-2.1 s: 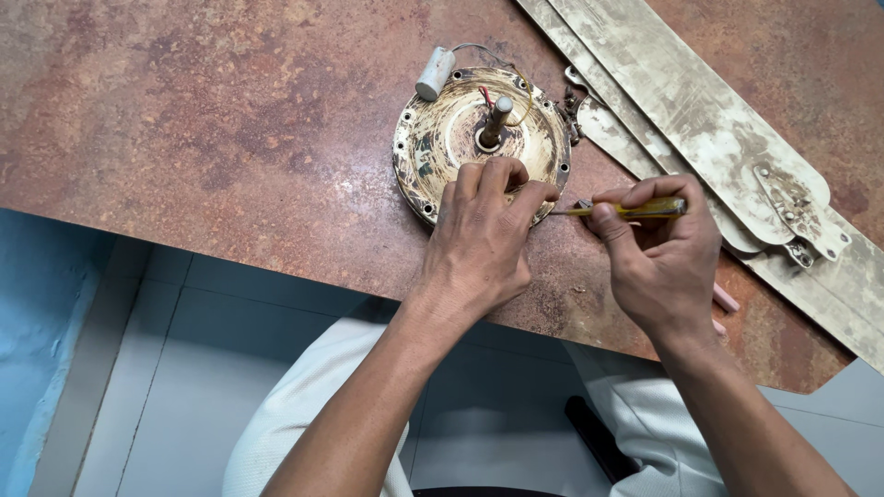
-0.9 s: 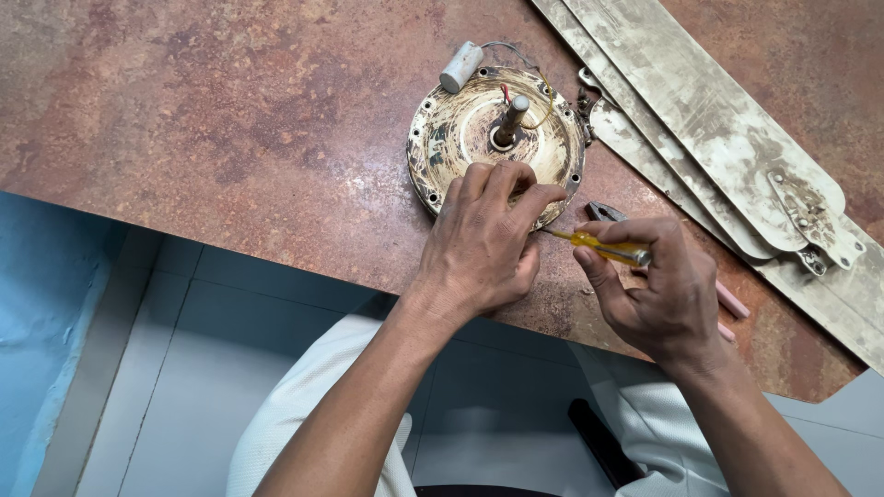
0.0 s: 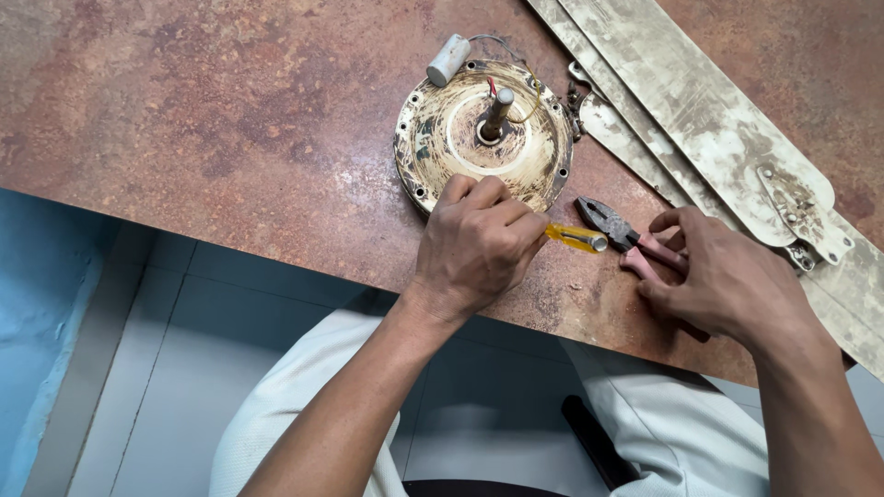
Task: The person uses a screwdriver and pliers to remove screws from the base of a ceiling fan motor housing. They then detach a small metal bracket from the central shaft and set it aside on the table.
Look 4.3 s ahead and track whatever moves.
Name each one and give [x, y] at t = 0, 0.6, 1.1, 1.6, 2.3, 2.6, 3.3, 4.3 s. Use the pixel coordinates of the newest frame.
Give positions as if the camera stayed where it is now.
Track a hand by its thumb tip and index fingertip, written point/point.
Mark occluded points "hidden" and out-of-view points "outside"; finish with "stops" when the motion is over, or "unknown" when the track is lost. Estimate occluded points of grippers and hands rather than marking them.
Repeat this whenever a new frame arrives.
pink-handled pliers: [641, 250] [686, 224] [693, 237] [685, 238] [708, 248] [699, 249] [693, 243] [642, 238]
right hand: [647, 294]/[675, 235] [669, 251]/[665, 243] [691, 221]/[691, 223] [684, 236]/[672, 231] [679, 249]/[658, 230] [672, 242]/[665, 231] [664, 244]/[659, 242] [631, 264]/[664, 234]

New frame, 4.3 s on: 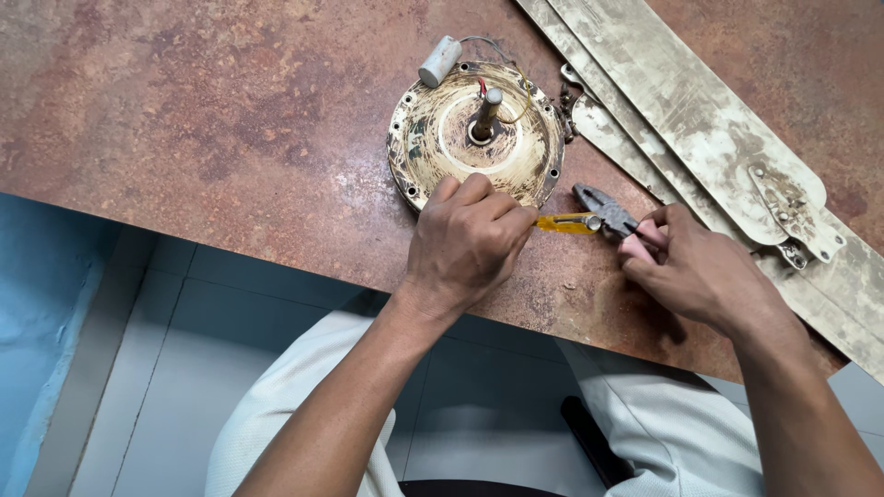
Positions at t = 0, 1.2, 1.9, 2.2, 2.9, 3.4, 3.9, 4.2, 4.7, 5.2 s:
yellow-handled screwdriver: [551, 222] [563, 217] [601, 206] [612, 218] [584, 234] [561, 203] [596, 233] [589, 229] [571, 205] [633, 197]
pink-handled pliers: [637, 237] [630, 258] stops
left hand: [534, 222]/[531, 218] [488, 196]/[498, 193] [502, 208]/[501, 165] [499, 206]/[507, 166] [492, 216]/[501, 155] [487, 209]/[500, 151] [491, 209]/[501, 153] [533, 239]/[529, 169] [525, 242]/[539, 176] [535, 241]/[535, 185]
right hand: [626, 264]/[660, 233] [566, 220]/[574, 191] [626, 191]/[639, 177] [627, 217]/[647, 198] [585, 242]/[601, 234] [561, 204]/[573, 163] [597, 233]/[612, 221] [585, 231]/[602, 219] [562, 203]/[585, 183] [641, 176]/[667, 170]

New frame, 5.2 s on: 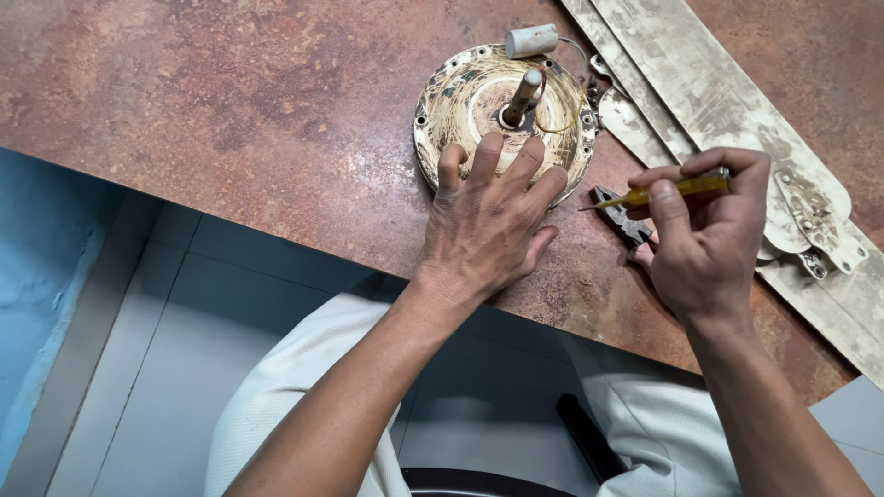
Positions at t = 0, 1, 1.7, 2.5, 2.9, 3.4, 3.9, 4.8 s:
yellow-handled screwdriver: [655, 193] [600, 196] [611, 233] [622, 197] [630, 220] [597, 238] [683, 188] [634, 194]
round fan motor housing with shaft and capacitor: [504, 128] [507, 133] [514, 138] [513, 135] [511, 137] [508, 139] [515, 137] [509, 150]
left hand: [549, 236]/[554, 178] [532, 207]/[556, 167] [514, 225]/[549, 163] [531, 243]/[536, 168] [514, 224]/[531, 177] [508, 229]/[529, 173] [554, 202]/[531, 141] [537, 133]/[525, 106]
right hand: [665, 173]/[691, 168] [588, 186]/[622, 173] [594, 231]/[640, 224] [636, 178]/[661, 165] [620, 207]/[660, 203] [573, 228]/[614, 225] [695, 160]/[727, 161] [628, 182]/[656, 170]

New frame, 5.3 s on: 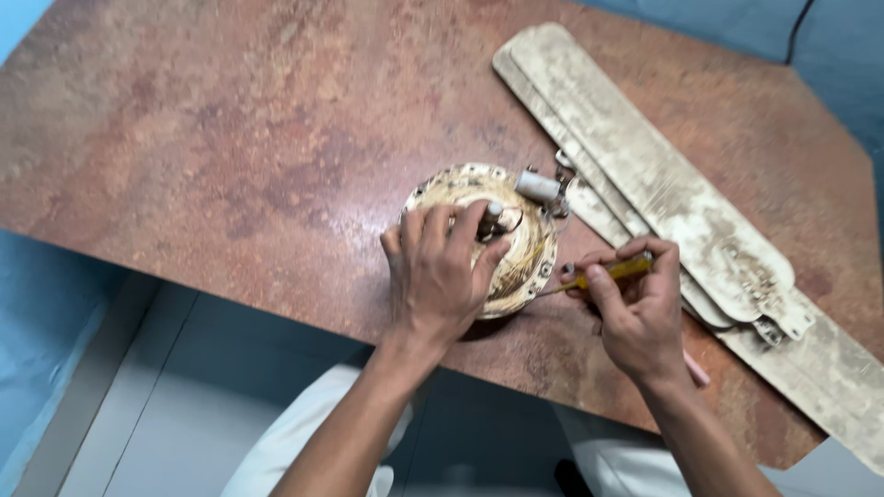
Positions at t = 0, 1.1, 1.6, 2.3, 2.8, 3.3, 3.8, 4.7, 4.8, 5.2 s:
yellow-handled screwdriver: [598, 277] [605, 305] [584, 312] [602, 314] [605, 324] [587, 324] [677, 247] [668, 262] stops
round fan motor housing with shaft and capacitor: [481, 240] [477, 250] [477, 249] [485, 250] [508, 259] [498, 257] [471, 233] [510, 228] stops
left hand: [510, 244]/[484, 204] [512, 268]/[481, 211] [512, 266]/[481, 212] [519, 264]/[488, 214] [508, 252]/[483, 214] [513, 259]/[491, 224] [471, 224]/[460, 190] [508, 234]/[494, 206] [498, 226]/[484, 193] [523, 221]/[520, 193]
right hand: [597, 268]/[620, 253] [584, 302]/[614, 291] [573, 305]/[605, 296] [578, 307]/[612, 296] [586, 298]/[591, 307] [568, 298]/[589, 286] [655, 252]/[663, 219] [642, 261]/[640, 245] [648, 266]/[643, 254] [604, 233]/[610, 211]

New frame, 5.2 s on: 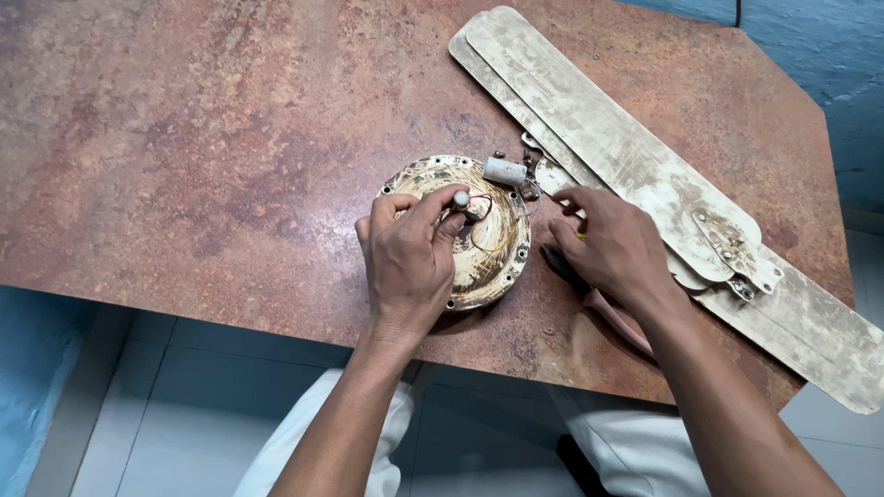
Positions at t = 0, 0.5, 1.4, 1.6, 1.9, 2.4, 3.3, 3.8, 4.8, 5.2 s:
left hand: [466, 219]/[462, 191] [462, 216]/[449, 198] [430, 250]/[421, 196] [456, 258]/[443, 200] [458, 254]/[447, 200] [464, 241]/[426, 177] [456, 238]/[446, 233] [459, 258]/[442, 234] stops
right hand: [555, 222]/[561, 198] [538, 206]/[521, 169] [476, 253]/[473, 220] [466, 247]/[476, 213] [469, 245]/[476, 231] [475, 240]/[473, 219] [475, 242]/[479, 221] [480, 247]/[480, 229] [554, 261]/[559, 245] [522, 265]/[519, 240]

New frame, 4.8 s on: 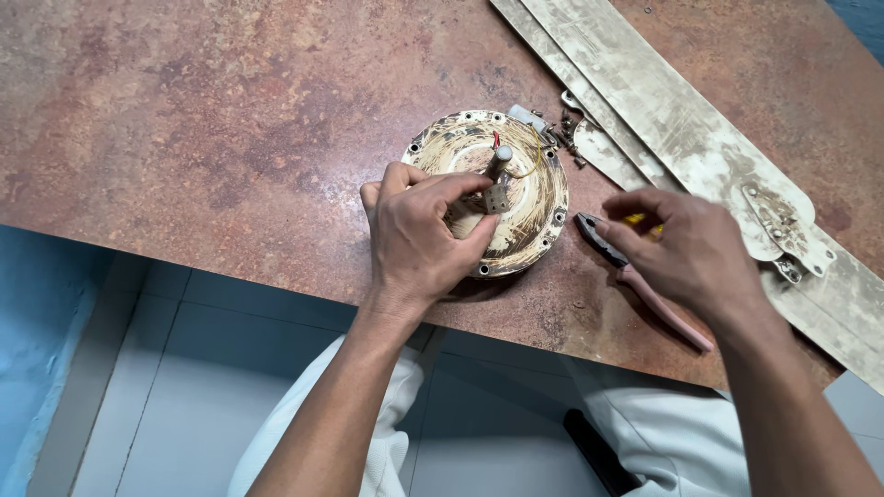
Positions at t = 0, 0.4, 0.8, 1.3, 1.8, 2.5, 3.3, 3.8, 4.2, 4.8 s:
pink-handled pliers: [630, 273] [648, 267] stops
small metal screw: hidden hidden hidden hidden [570, 152] [568, 152] [567, 152] [526, 202] [514, 203] [516, 206]
right hand: [600, 230]/[605, 213] [564, 233]/[561, 205] [560, 217]/[550, 198] [567, 143]/[563, 137] [577, 148]/[570, 138] [581, 160]/[579, 153] [579, 157]/[576, 153] [535, 207]/[533, 191] [522, 211]/[523, 199] [521, 212]/[524, 197]

